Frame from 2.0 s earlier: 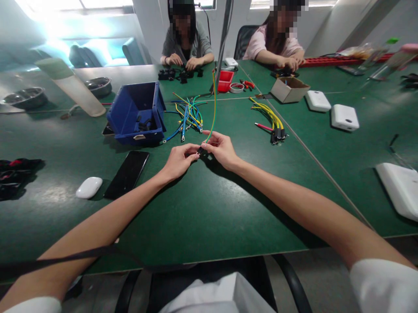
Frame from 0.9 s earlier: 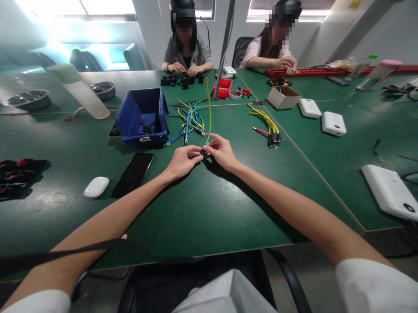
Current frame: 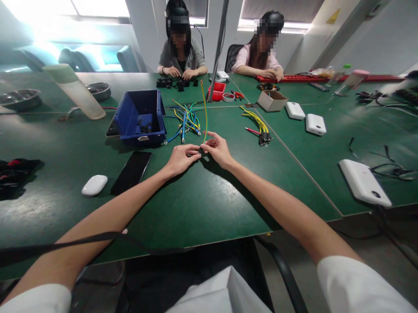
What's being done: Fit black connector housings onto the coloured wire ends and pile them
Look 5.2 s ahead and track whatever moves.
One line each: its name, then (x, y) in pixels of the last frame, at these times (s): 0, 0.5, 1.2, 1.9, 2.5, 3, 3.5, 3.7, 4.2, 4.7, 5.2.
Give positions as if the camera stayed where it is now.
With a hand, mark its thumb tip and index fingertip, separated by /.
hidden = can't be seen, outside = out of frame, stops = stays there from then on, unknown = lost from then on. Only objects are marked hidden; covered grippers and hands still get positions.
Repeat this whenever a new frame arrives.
green wire with black connector: (206, 116) (207, 117) (208, 117) (225, 108) (277, 94) (274, 105) (272, 112) (271, 112) (265, 116) (265, 118) (261, 120)
right hand: (201, 146)/(204, 134) (202, 146)/(205, 134) (202, 146)/(205, 134) (220, 135)/(223, 122) (266, 123)/(272, 109) (270, 129)/(275, 118) (268, 133)/(273, 123) (267, 133)/(273, 124) (265, 134)/(268, 127) (264, 134)/(267, 126) (262, 134)/(264, 128)

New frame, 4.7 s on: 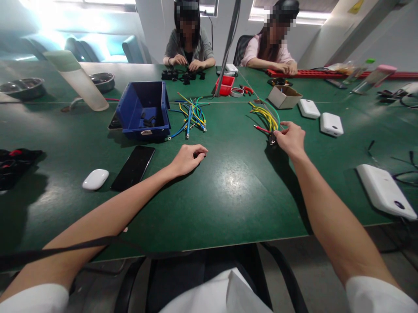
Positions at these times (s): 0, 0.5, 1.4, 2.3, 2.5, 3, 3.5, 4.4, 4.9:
green wire with black connector: (277, 115) (273, 118) (270, 117) (265, 121) stops
left hand: (205, 155)/(209, 154) (205, 155)/(209, 154) (199, 145)/(202, 145) (163, 124)/(158, 120) (160, 126)/(158, 120) (156, 117)/(158, 114) (158, 116)/(161, 112) (160, 119)/(161, 114) (160, 119)/(162, 116)
right hand: (275, 132)/(279, 124) (273, 132)/(275, 126) (274, 131)/(277, 126) (257, 132)/(254, 128) (255, 134)/(251, 131) (252, 136)/(248, 135) (248, 138)/(245, 136) (233, 140)/(229, 138) (208, 128)/(206, 127)

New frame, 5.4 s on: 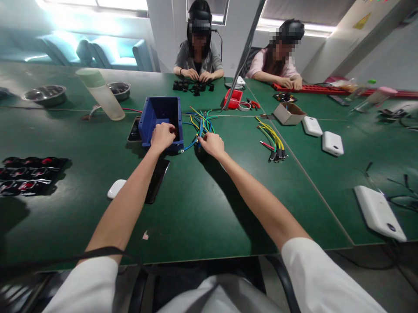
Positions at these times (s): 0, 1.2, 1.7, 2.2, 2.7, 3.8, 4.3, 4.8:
blue wire with ring terminal: (201, 130) (211, 129) (216, 126) (241, 143) (246, 145) (248, 150) (251, 152) (251, 153)
black connector housing: (173, 130) (172, 130) (171, 130) (171, 130) (170, 128) (198, 158) (208, 160) (208, 162)
left hand: (174, 134)/(177, 130) (173, 136)/(176, 131) (174, 135)/(176, 131) (173, 132)/(175, 129) (171, 127)/(172, 126) (204, 156)/(202, 152) (213, 163)/(209, 158) (213, 164)/(213, 161)
right hand: (199, 138)/(204, 141) (210, 142)/(213, 150) (211, 142)/(210, 146) (228, 154)/(229, 157) (231, 156)/(230, 158) (230, 160)/(233, 159) stops

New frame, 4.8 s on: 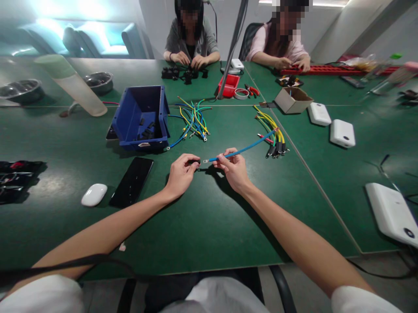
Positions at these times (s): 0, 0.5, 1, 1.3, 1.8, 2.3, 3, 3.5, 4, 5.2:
blue wire with ring terminal: (243, 150) (243, 151) (243, 154) (242, 154) (243, 154) (242, 155) (240, 156) (238, 155) (236, 155) (232, 155)
right hand: (220, 156)/(226, 156) (219, 157)/(225, 157) (218, 158)/(224, 158) (218, 158)/(224, 158) (217, 159)/(223, 158) (215, 160)/(221, 159) (213, 162)/(219, 160) (213, 162)/(219, 160) (214, 161)/(220, 159) (220, 156)/(220, 157)

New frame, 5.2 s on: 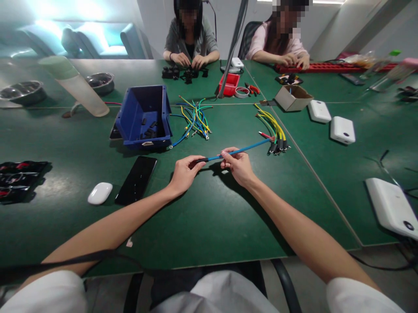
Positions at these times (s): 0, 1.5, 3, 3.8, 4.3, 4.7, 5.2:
black connector housing: (201, 161) (203, 162) (204, 163) (204, 164) (205, 165) (209, 167) (216, 172)
left hand: (205, 163)/(206, 159) (208, 166)/(207, 162) (208, 166)/(207, 161) (209, 168)/(208, 162) (209, 170)/(209, 162) (210, 172)/(215, 163) (219, 178)/(222, 173)
right hand: (223, 153)/(223, 154) (223, 155)/(222, 156) (222, 154)/(221, 156) (222, 154)/(221, 156) (222, 154)/(221, 156) (226, 150)/(226, 154) (229, 149)/(230, 158)

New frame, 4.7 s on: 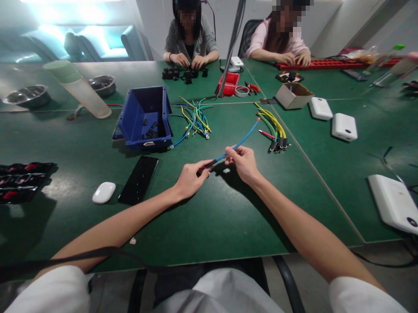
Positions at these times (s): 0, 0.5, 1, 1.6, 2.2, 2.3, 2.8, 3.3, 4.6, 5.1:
black connector housing: (209, 165) (216, 170) (216, 171) (217, 173) (218, 171) (217, 172) (219, 175) stops
left hand: (210, 171)/(215, 161) (220, 176)/(223, 172) (219, 178)/(222, 174) (220, 180)/(221, 178) (216, 174)/(220, 174) (216, 174)/(219, 175) (219, 176)/(218, 176) (217, 173)/(216, 174) (220, 182)/(217, 178) (220, 181)/(217, 177)
right hand: (226, 148)/(226, 153) (228, 147)/(230, 156) (227, 148)/(229, 158) (226, 148)/(229, 158) (228, 147)/(222, 143) (228, 148)/(222, 142) (226, 150)/(221, 143) (226, 151)/(221, 145) (223, 156)/(220, 151) (225, 156)/(220, 152)

